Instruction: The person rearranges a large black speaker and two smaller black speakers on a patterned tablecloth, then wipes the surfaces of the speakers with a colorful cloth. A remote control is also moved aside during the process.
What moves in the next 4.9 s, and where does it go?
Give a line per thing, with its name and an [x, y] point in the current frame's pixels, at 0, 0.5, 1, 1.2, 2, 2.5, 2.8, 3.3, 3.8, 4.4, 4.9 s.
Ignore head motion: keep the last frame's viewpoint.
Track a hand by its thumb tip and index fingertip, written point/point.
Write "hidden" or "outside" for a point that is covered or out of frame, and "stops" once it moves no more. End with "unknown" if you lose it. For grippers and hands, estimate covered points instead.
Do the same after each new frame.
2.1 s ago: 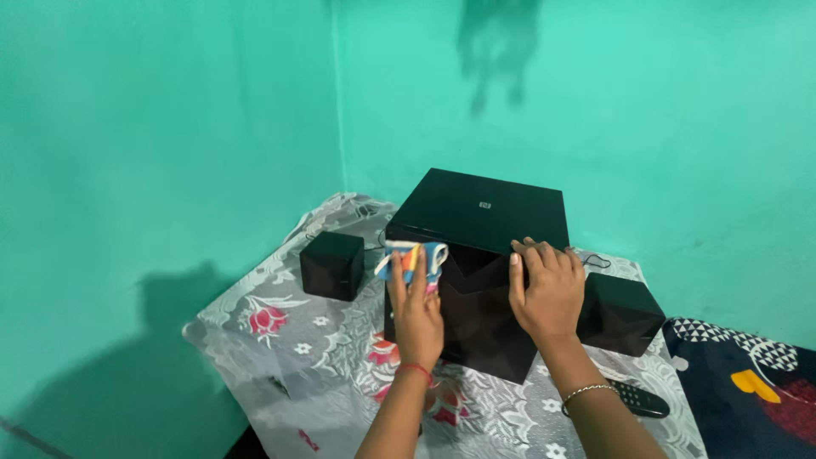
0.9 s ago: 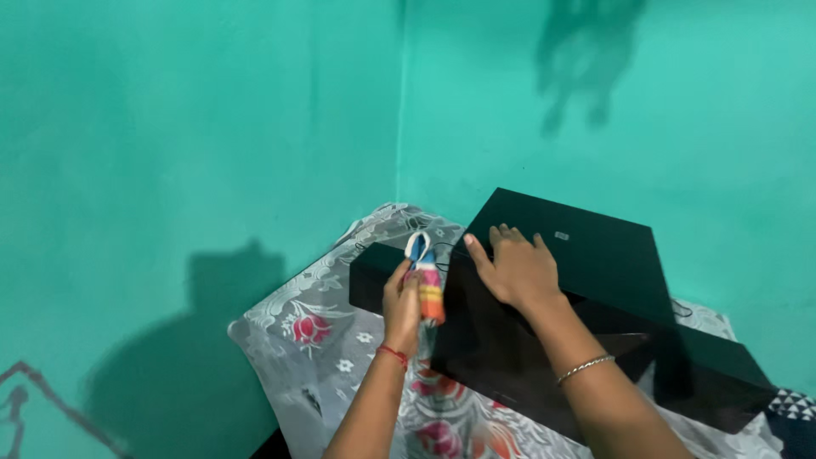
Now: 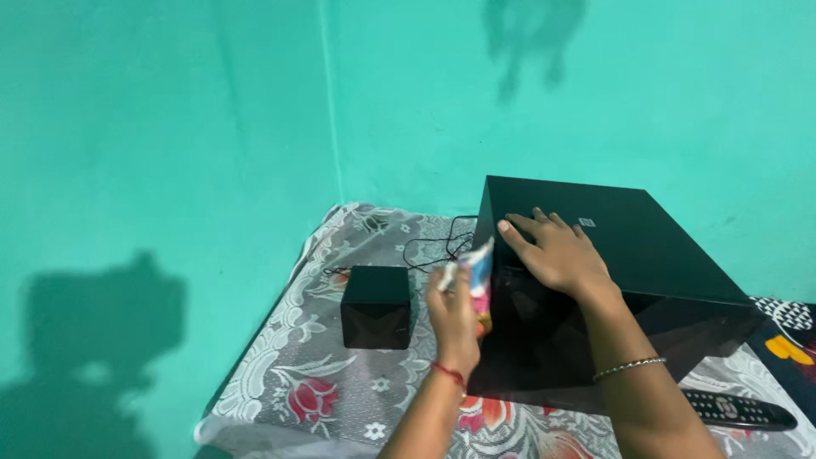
colorful striped cloth: [477, 286] [485, 285] [486, 250] [478, 259] [479, 245] [469, 233] [473, 256] [476, 225] [462, 229] [466, 230] [482, 194]
left hand: [459, 264]/[460, 263] [473, 282]/[480, 260] [474, 252]/[477, 231] [476, 261]/[475, 243] [472, 256]/[471, 232] [464, 233]/[462, 221] [470, 264]/[468, 239] [472, 229]/[472, 214] [457, 235]/[457, 226] [469, 228]/[464, 217] [478, 196]/[475, 178]
right hand: [502, 227]/[512, 212] [503, 225]/[511, 211] [510, 222]/[510, 208] [507, 229]/[510, 210] [501, 221]/[511, 207] [494, 223]/[509, 205] [493, 211]/[504, 199] [484, 215]/[495, 193] [483, 218]/[498, 198] [481, 250]/[498, 194] [485, 249]/[499, 194]

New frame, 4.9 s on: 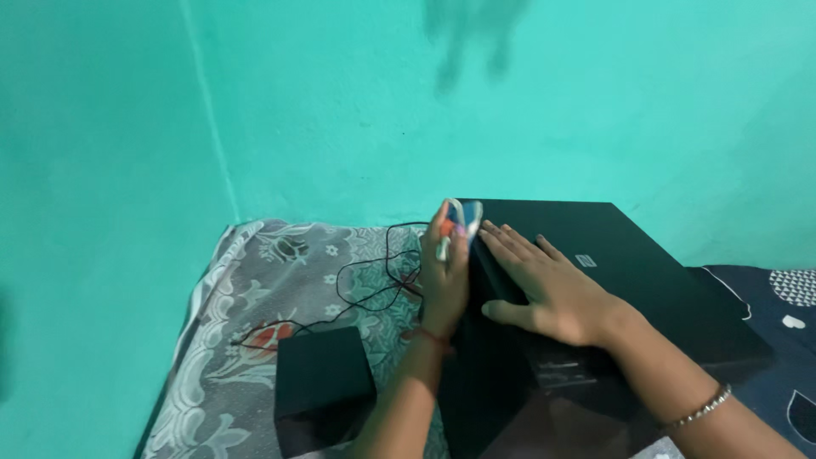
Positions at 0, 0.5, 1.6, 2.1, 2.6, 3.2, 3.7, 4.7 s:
colorful striped cloth: [462, 227] [429, 251] [422, 296] [437, 281] [420, 313] [425, 329] [430, 367] [438, 284]
left hand: [459, 232]/[446, 203] [431, 247]/[430, 234] [421, 297]/[422, 286] [438, 279]/[437, 259] [417, 300]/[415, 300] [428, 331]/[427, 332] [432, 369]/[436, 379] [445, 296]/[439, 278]
right hand: [488, 314]/[488, 229] [484, 311]/[483, 225] [483, 305]/[484, 227] [482, 304]/[484, 226] [480, 305]/[481, 227] [476, 297]/[482, 224] [480, 293]/[483, 223] [479, 304]/[497, 255]

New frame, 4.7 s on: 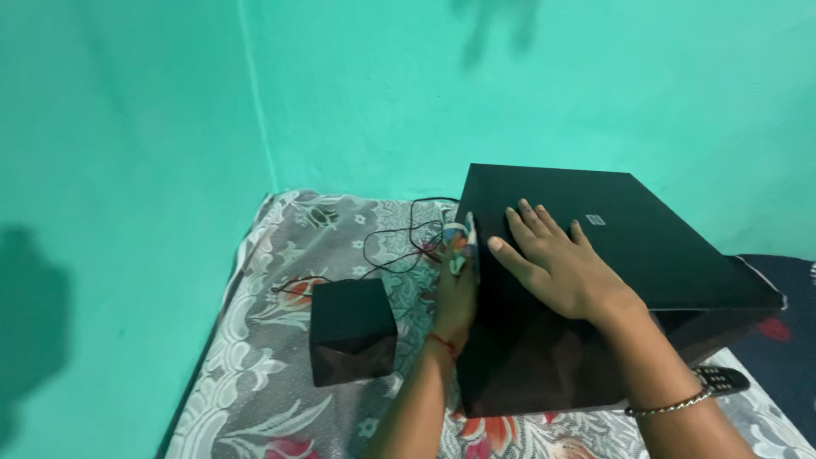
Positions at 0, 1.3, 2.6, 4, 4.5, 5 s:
colorful striped cloth: [462, 242] [460, 271] [462, 238] [484, 237] [515, 293] [499, 278]
left hand: [468, 251]/[463, 238] [448, 252]/[457, 243] [464, 232]/[464, 222] [488, 243]/[488, 229] [517, 303]/[517, 284] [502, 275]/[509, 259]
right hand: [499, 250]/[517, 211] [500, 247]/[511, 209] [505, 252]/[510, 208] [518, 251]/[510, 211] [525, 244]/[518, 208] [541, 275]/[534, 237]

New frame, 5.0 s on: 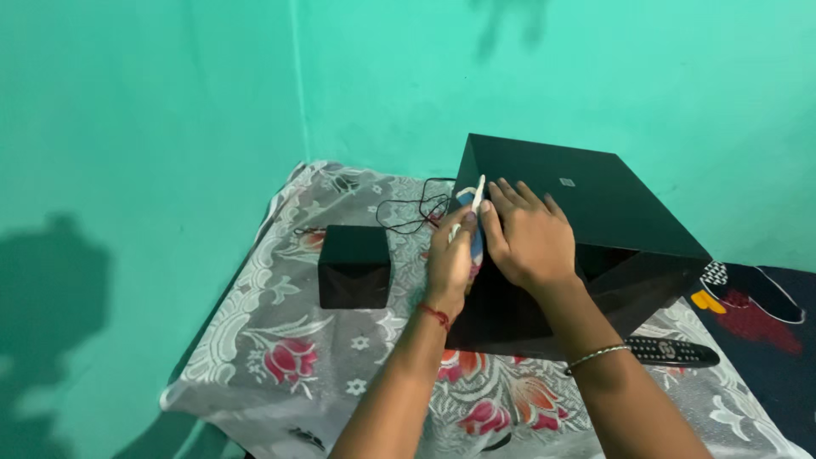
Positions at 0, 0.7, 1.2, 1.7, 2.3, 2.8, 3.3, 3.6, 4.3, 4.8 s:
colorful striped cloth: [469, 219] [469, 290] [456, 309] [463, 250] [443, 260] [453, 312] [466, 319] [476, 296] [462, 223] [454, 271]
left hand: [470, 216]/[479, 206] [470, 300]/[471, 286] [457, 299]/[462, 289] [464, 266]/[465, 245] [449, 263]/[458, 261] [452, 310]/[453, 302] [467, 323]/[475, 318] [474, 299]/[478, 281] [460, 221]/[472, 215] [453, 285]/[456, 263]
right hand: [485, 202]/[491, 181] [492, 216]/[497, 182] [489, 217]/[496, 182] [484, 219]/[488, 183] [480, 218]/[484, 180] [486, 221]/[491, 184] [490, 225]/[496, 187] [489, 222]/[493, 190] stops

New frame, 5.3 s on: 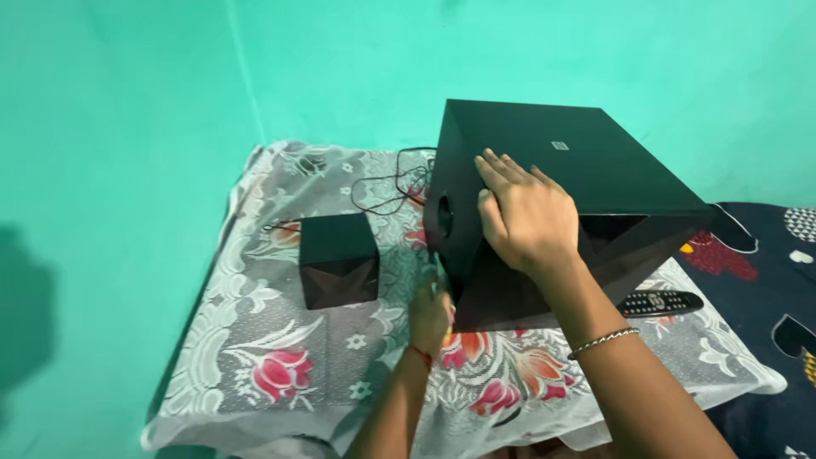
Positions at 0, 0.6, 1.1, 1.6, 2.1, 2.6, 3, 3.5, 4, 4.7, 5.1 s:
colorful striped cloth: [441, 291] [478, 277] [509, 227] [637, 226] [700, 163] [774, 152] outside [798, 164] [776, 125] [778, 119] [754, 129]
left hand: [443, 287]/[443, 285] [479, 267]/[479, 253] [485, 196]/[496, 186] [637, 163]/[621, 168] [686, 167]/[665, 124] outside/[799, 112] outside/[804, 134] outside/[798, 116] [773, 159]/[804, 96] [802, 130]/outside [797, 106]/[794, 107]
right hand: [486, 196]/[482, 159] [496, 195]/[488, 167] [533, 167]/[504, 193] [624, 225]/[622, 154] [711, 128]/[735, 108] [781, 119]/[761, 126] outside/[792, 114] [806, 134]/[759, 119] [790, 98]/[752, 94] [768, 126]/[723, 97] [727, 142]/[699, 107]

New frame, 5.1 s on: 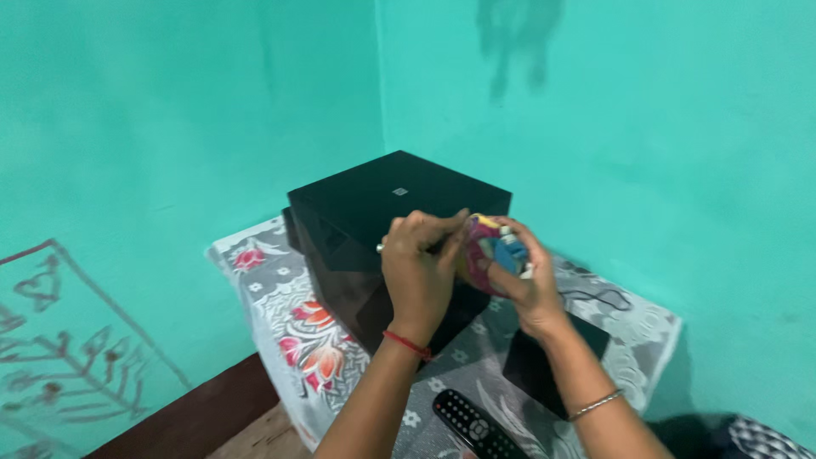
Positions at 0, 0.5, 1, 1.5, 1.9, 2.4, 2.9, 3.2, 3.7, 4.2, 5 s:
colorful striped cloth: [492, 254] [483, 244] [446, 272] [433, 262] [422, 291] [412, 269] [420, 311] [425, 312] [477, 295] [430, 284] [423, 333]
left hand: [470, 227]/[463, 225] [386, 226]/[378, 222] [376, 242]/[397, 239] [380, 244]/[385, 218] [380, 262]/[378, 259] [366, 243]/[369, 232] [383, 246]/[395, 238] [381, 247]/[394, 240] [379, 251]/[394, 241] [387, 255]/[391, 237] [381, 258]/[396, 245]
right hand: [488, 264]/[494, 223] [469, 258]/[487, 219] [442, 296]/[447, 253] [443, 293]/[431, 264] [434, 312]/[417, 306] [421, 304]/[405, 274] [420, 337]/[396, 332] [435, 333]/[410, 332] [485, 311]/[465, 306] [439, 298]/[424, 291] [425, 352]/[400, 355]

